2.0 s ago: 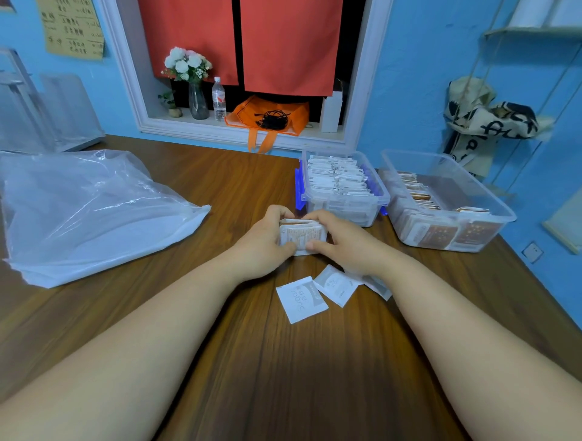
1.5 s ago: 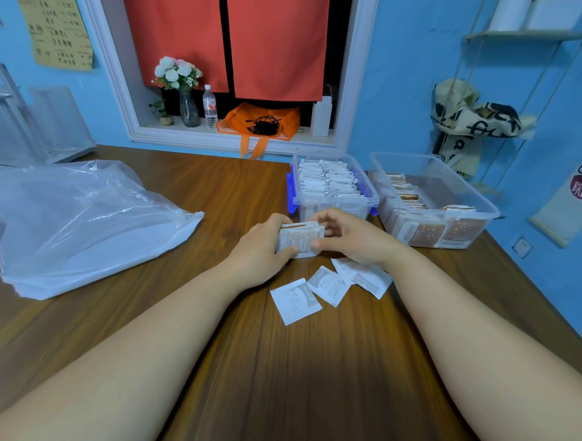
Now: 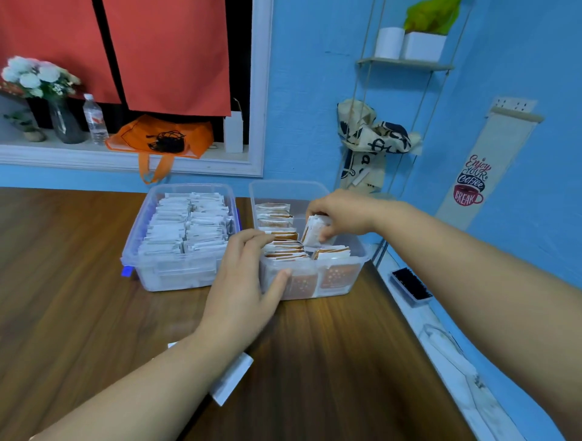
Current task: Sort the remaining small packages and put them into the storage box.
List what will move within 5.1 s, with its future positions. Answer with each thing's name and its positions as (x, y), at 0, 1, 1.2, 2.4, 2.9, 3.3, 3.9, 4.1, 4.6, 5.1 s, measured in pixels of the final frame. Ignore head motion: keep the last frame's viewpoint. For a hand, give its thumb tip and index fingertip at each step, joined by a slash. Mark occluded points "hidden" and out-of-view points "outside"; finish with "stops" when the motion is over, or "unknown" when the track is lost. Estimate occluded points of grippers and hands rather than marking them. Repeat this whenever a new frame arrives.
stack of brown-and-white sachets: (316, 231) (327, 248) (327, 247) (316, 262) (316, 262) (316, 262) (316, 262) (316, 262) (316, 262) hidden
white sachet: hidden hidden hidden (95, 420) (162, 390) (143, 418) (140, 425) (135, 424) (172, 304) (144, 226)
white sachet: (140, 404) (140, 404) (140, 404) (140, 404) (151, 388) (133, 414) (128, 435) (124, 436) (155, 314) (137, 232)
pair of white sachets: (229, 377) (229, 377) (229, 377) (213, 361) (216, 362) (217, 356) (213, 365) (209, 368) (205, 332) (230, 207)
left hand: (289, 264)/(274, 227) (288, 265)/(272, 226) (289, 263)/(272, 225) outside/(103, 400) (180, 399)/(172, 352) (168, 423)/(146, 395) outside/(136, 406) outside/(136, 424) (179, 311)/(192, 283) (128, 212)/(124, 198)
right hand: (316, 238)/(306, 218) (309, 243)/(314, 243) (309, 238)/(312, 241) (197, 398)/(190, 333) (198, 382)/(195, 349) (203, 367)/(199, 339) (199, 372)/(191, 347) (199, 372)/(188, 351) (186, 334)/(188, 317) (231, 204)/(225, 201)

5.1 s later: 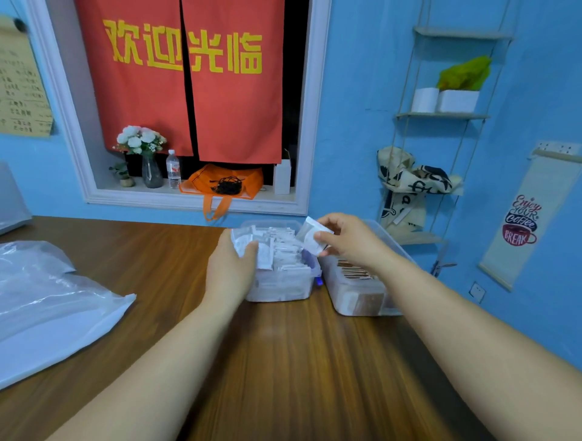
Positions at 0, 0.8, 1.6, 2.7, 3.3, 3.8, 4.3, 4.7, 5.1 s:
white sachet: (253, 249) (242, 250) (242, 250) (239, 247) (241, 248) (242, 249) (242, 249) (247, 248) (261, 252)
white sachet: (256, 252) (247, 251) stops
pair of white sachets: (313, 236) (283, 250) (286, 253) (288, 241) (285, 253) (286, 255) (288, 259) (284, 248) hidden
left hand: (251, 237)/(245, 228) (242, 241)/(236, 233) (244, 241)/(237, 232) (235, 240)/(240, 235) (238, 240)/(242, 237) (239, 241)/(243, 238) (239, 241)/(243, 238) (249, 243)/(252, 238) (260, 246)/(254, 239)
right hand: (315, 234)/(311, 232) (285, 248)/(278, 242) (285, 251)/(283, 249) (291, 239)/(292, 237) (287, 248)/(285, 248) (288, 253)/(282, 251) (286, 254)/(281, 254) (275, 236)/(266, 235) (258, 247)/(254, 241)

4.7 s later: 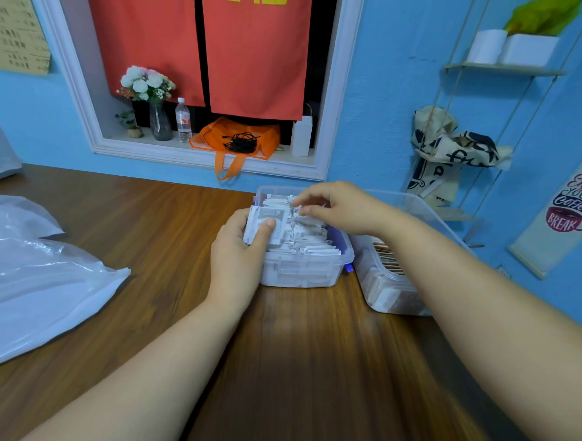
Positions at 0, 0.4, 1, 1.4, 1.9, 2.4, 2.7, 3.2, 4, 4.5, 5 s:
white sachet: (266, 225) (282, 231) (315, 209) (316, 210) (315, 214) (310, 217) (307, 223) (310, 225) hidden hidden hidden
white sachet: (265, 225) (262, 225) (257, 221) (258, 221) (258, 221) (259, 221) (259, 220) (259, 220) (266, 221) (317, 193) (317, 201)
left hand: (268, 217)/(272, 212) (281, 222)/(275, 213) (257, 214)/(266, 211) (257, 215)/(266, 211) (259, 215)/(267, 213) (258, 215)/(266, 213) (260, 216)/(266, 212) (259, 215)/(266, 212) (267, 219)/(274, 219) (271, 226)/(261, 212) (270, 226)/(260, 212)
right hand: (300, 210)/(288, 207) (279, 223)/(274, 216) (314, 205)/(307, 193) (314, 205)/(306, 195) (309, 211)/(300, 200) (311, 214)/(304, 209) (306, 221)/(298, 218) (312, 222)/(301, 221) (274, 219)/(264, 206) (320, 185)/(318, 182) (315, 195)/(312, 190)

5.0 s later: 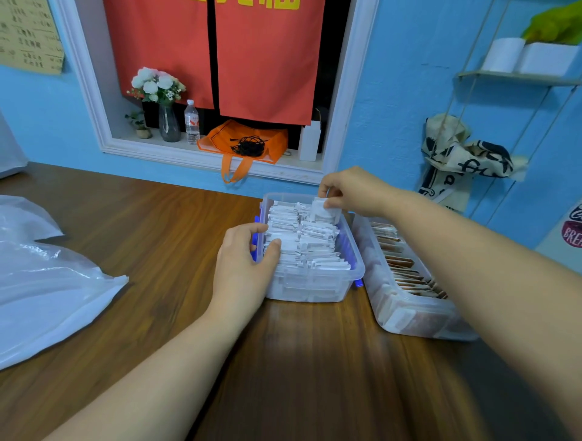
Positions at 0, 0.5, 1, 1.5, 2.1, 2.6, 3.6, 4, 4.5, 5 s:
white sachet: (326, 210) (322, 216) (319, 218) (322, 220) (320, 220) (320, 227) hidden hidden hidden hidden
clear storage box with purple latches: (308, 251) (308, 251) (308, 251) (308, 251) (309, 252) (309, 251) (304, 247) (299, 249) (271, 246) (273, 248)
clear storage box of brown sachets: (416, 276) (416, 276) (416, 276) (416, 276) (416, 276) (416, 276) (430, 271) (418, 270) (379, 262) (384, 266)
left hand: (276, 236)/(267, 221) (276, 236)/(267, 221) (275, 236)/(266, 222) (274, 235)/(266, 220) (274, 236)/(266, 221) (272, 236)/(264, 220) (339, 295)/(328, 259) (306, 293)/(321, 276) (272, 277)/(284, 260) (238, 276)/(238, 235)
right hand: (325, 203)/(321, 199) (320, 214)/(320, 204) (316, 217)/(316, 209) (318, 217)/(318, 209) (320, 216)/(317, 215) (316, 224)/(313, 222) (374, 299)/(375, 242) (395, 301)/(385, 282) (347, 283)/(337, 262) (326, 303)/(319, 262)

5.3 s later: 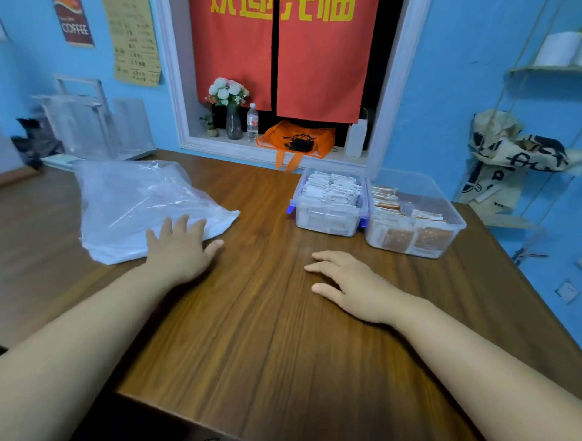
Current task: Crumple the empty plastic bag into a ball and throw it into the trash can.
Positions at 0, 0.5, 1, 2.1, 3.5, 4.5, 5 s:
translucent white plastic bag: (145, 207) (253, 250) (306, 306) (384, 371) (457, 284) hidden outside
left hand: (220, 240)/(203, 222) (245, 240)/(236, 214) (253, 243)/(245, 237) (360, 376)/(367, 275) (460, 291)/(473, 247) unknown
right hand: (310, 284)/(302, 262) (277, 276)/(277, 221) (343, 279)/(338, 285) (397, 332)/(378, 289) (461, 272)/(472, 244) unknown

